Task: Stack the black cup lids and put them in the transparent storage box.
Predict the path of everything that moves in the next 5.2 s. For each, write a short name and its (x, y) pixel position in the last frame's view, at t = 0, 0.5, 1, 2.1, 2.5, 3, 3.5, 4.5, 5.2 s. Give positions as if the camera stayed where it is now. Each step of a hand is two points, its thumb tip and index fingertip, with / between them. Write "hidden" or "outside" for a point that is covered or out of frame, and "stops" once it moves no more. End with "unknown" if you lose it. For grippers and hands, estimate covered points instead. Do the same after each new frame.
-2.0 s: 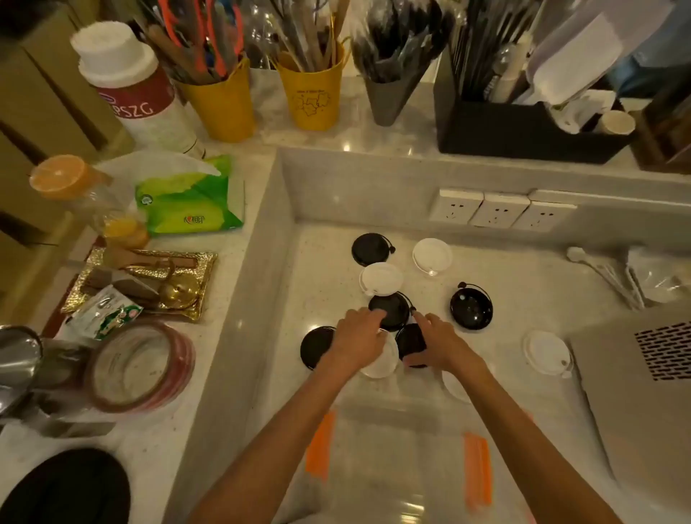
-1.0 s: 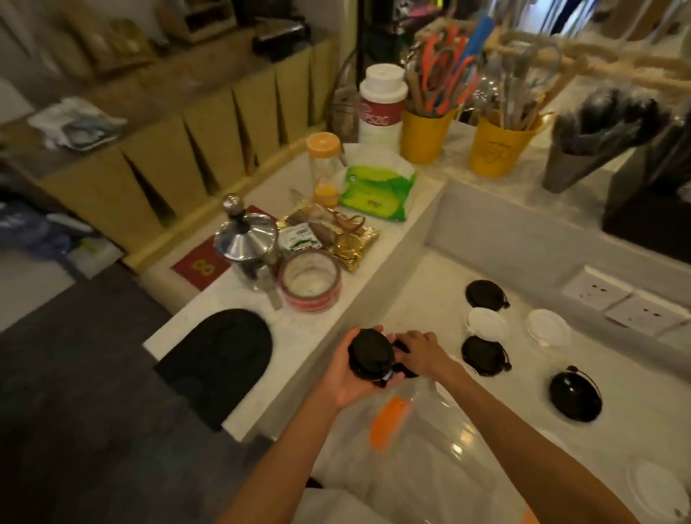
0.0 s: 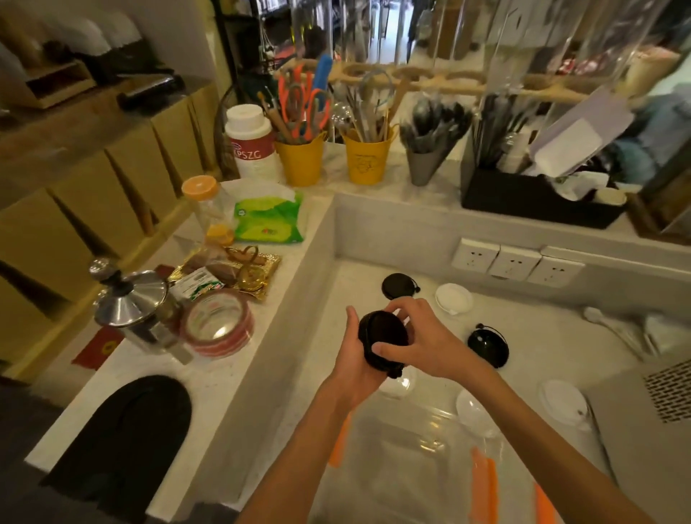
black cup lid: (384, 339) (368, 319) (349, 313) hidden hidden hidden hidden hidden hidden
black cup lid: (398, 286) (398, 286) (389, 285) (364, 305) (366, 310) (384, 317) (364, 329) hidden hidden
black cup lid: (411, 344) (411, 344) (411, 344) (411, 344) (411, 344) (411, 344) (410, 342) (383, 337) (379, 335)
left hand: (352, 309)/(400, 318) (350, 287)/(376, 293) (330, 290)/(357, 293) (341, 279)/(371, 277) (338, 283)/(379, 289) (361, 286)/(394, 296) (353, 297)/(376, 305) (349, 302)/(382, 307) (354, 304)/(383, 307)
right hand: (375, 347)/(384, 312) (387, 288)/(390, 280) (389, 294)/(390, 274) (352, 283)/(377, 282) (356, 311)/(360, 282) (369, 304)/(385, 291) (424, 359)/(410, 324) (382, 351)/(397, 314) (369, 352)/(385, 310)

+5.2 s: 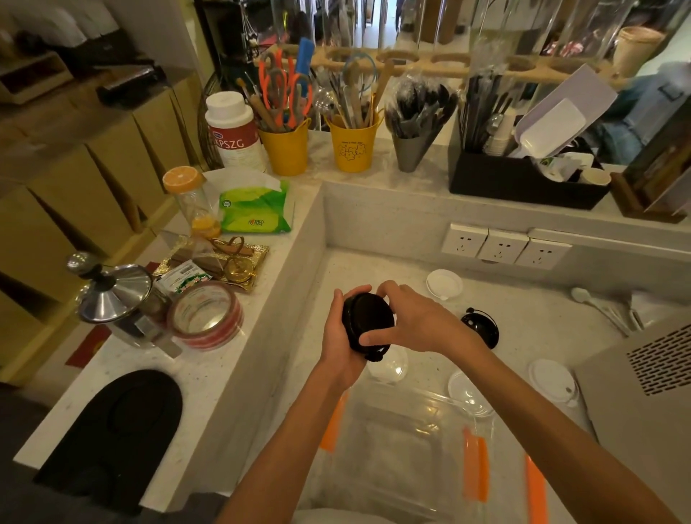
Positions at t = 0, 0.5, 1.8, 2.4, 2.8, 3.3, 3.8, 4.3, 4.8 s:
black cup lid: (480, 328) (480, 328) (404, 337) (370, 343) (364, 357) (366, 357) (365, 363) (401, 399) (369, 434)
left hand: (343, 291)/(372, 294) (361, 288)/(382, 288) (384, 294)/(422, 313) (353, 306)/(385, 314) (335, 313)/(377, 323) (341, 313)/(379, 324) (351, 314)/(383, 328) (360, 344)/(366, 346) (356, 378)/(370, 371)
right hand: (359, 338)/(374, 296) (397, 295)/(398, 299) (412, 325)/(386, 305) (358, 349)/(355, 310) (351, 365)/(346, 323) (348, 379)/(346, 322) (344, 384)/(349, 324) (376, 425)/(382, 368) (356, 459)/(371, 409)

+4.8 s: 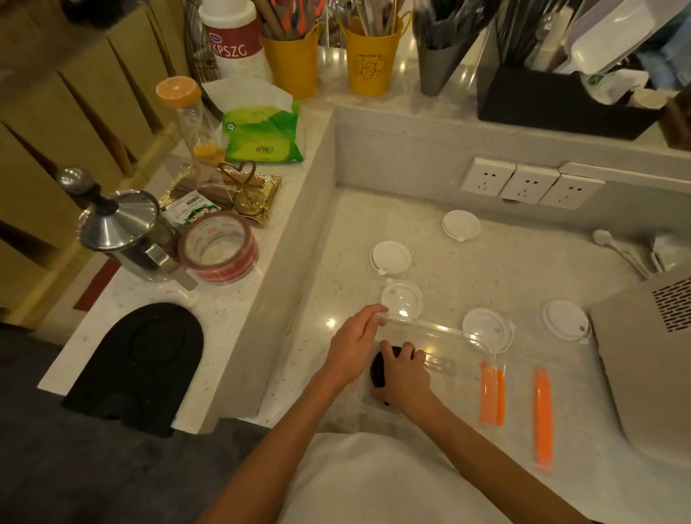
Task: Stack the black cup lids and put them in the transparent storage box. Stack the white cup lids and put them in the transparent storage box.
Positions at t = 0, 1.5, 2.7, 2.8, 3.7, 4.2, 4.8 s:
white cup lid: (461, 225) (461, 225) (461, 225) (461, 225) (447, 224) (368, 244) (333, 268)
left hand: (375, 315)/(389, 309) (374, 313)/(386, 308) (376, 315)/(386, 317) (378, 307)/(389, 316) (431, 214)/(430, 213) (358, 222)/(368, 222) (324, 244)/(332, 245)
right hand: (372, 391)/(386, 346) (387, 395)/(390, 349) (489, 345)/(473, 334) (498, 329)/(482, 321) (460, 221)/(457, 217) (390, 247)/(386, 262) (388, 259)/(392, 244)

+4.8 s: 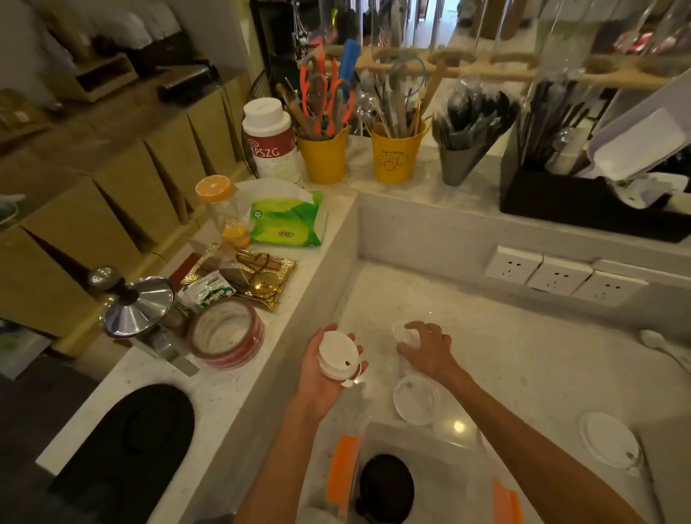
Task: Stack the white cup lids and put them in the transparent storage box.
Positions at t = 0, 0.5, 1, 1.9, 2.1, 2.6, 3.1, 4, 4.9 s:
white cup lid: (338, 354) (366, 354) hidden hidden hidden hidden hidden hidden hidden
white cup lid: (408, 334) (400, 328) (374, 358) (381, 362) (358, 359) (344, 359) hidden hidden hidden
white cup lid: (416, 400) (416, 400) (416, 400) (416, 400) (416, 400) (424, 394) (405, 358) (403, 370) (404, 367)
white cup lid: (510, 437) (510, 437) (510, 437) (510, 437) (510, 437) (510, 437) (510, 437) hidden (496, 427)
left hand: (331, 329)/(341, 329) (352, 325)/(369, 316) (366, 342)/(371, 322) (353, 336)/(380, 327) (333, 334)/(358, 331) (322, 336)/(343, 331) (375, 321)/(406, 327) (386, 334)/(412, 338) (411, 346)/(413, 333)
right hand: (399, 346)/(406, 328) (421, 319)/(407, 323) (380, 376)/(399, 319) (361, 362)/(401, 360) (392, 345)/(396, 351) (408, 389)/(418, 370) (402, 355)/(406, 339) (385, 382)/(393, 343) (477, 439)/(496, 400)

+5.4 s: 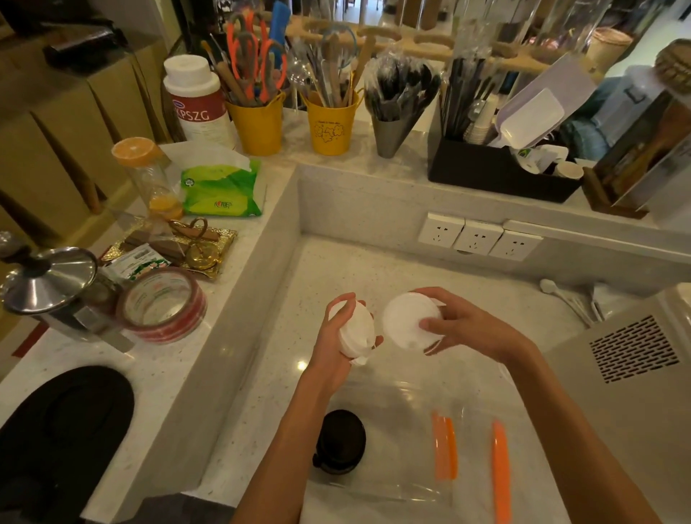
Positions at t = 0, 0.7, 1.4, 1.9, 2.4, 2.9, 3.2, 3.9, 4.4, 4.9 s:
white cup lid: (411, 321) (375, 325) (379, 324) (370, 328) (379, 336) hidden hidden hidden hidden hidden
white cup lid: (520, 371) (520, 371) (520, 371) (516, 370) (466, 329) (387, 323) (379, 323) (374, 324) (395, 340) (398, 338)
left hand: (358, 303)/(360, 297) (359, 289)/(383, 295) (363, 290)/(383, 289) (368, 296)/(378, 301) (379, 305)/(385, 307) (364, 288)/(391, 298) (349, 286)/(383, 295) (349, 295)/(373, 294) (385, 324)/(390, 320) (394, 341)/(393, 331)
right hand: (420, 325)/(409, 296) (373, 328)/(366, 292) (364, 336)/(385, 300) (506, 359)/(517, 334) (457, 337)/(473, 320) (381, 329)/(392, 297) (367, 323)/(384, 294) (369, 326)/(380, 305) (398, 340)/(398, 288) (402, 325)/(406, 301)

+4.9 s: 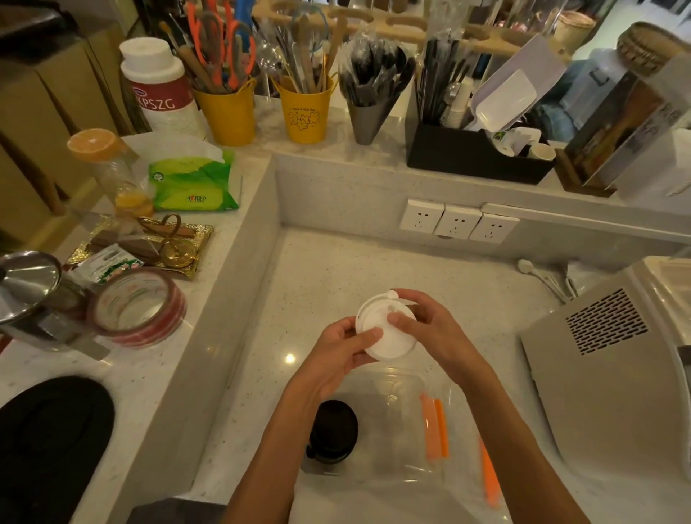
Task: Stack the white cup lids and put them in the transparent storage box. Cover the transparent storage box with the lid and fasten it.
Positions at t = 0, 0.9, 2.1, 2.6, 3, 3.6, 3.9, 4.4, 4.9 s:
white cup lid: (385, 326) (380, 424) (375, 426) (376, 426) (376, 426) (377, 421) stops
left hand: (381, 329)/(380, 319) (351, 394)/(360, 395) (348, 433)/(352, 403) (348, 434)/(351, 403) (348, 435)/(351, 400) (351, 431)/(350, 400) (350, 431)/(353, 398) (308, 400)/(309, 358) (312, 389)/(315, 354)
right hand: (389, 312)/(391, 289) (370, 456)/(374, 382) (366, 447)/(372, 386) (362, 439)/(379, 400) (365, 441)/(375, 398) (354, 444)/(365, 423) (366, 436)/(365, 420) (426, 406)/(429, 389) (428, 405)/(430, 388)

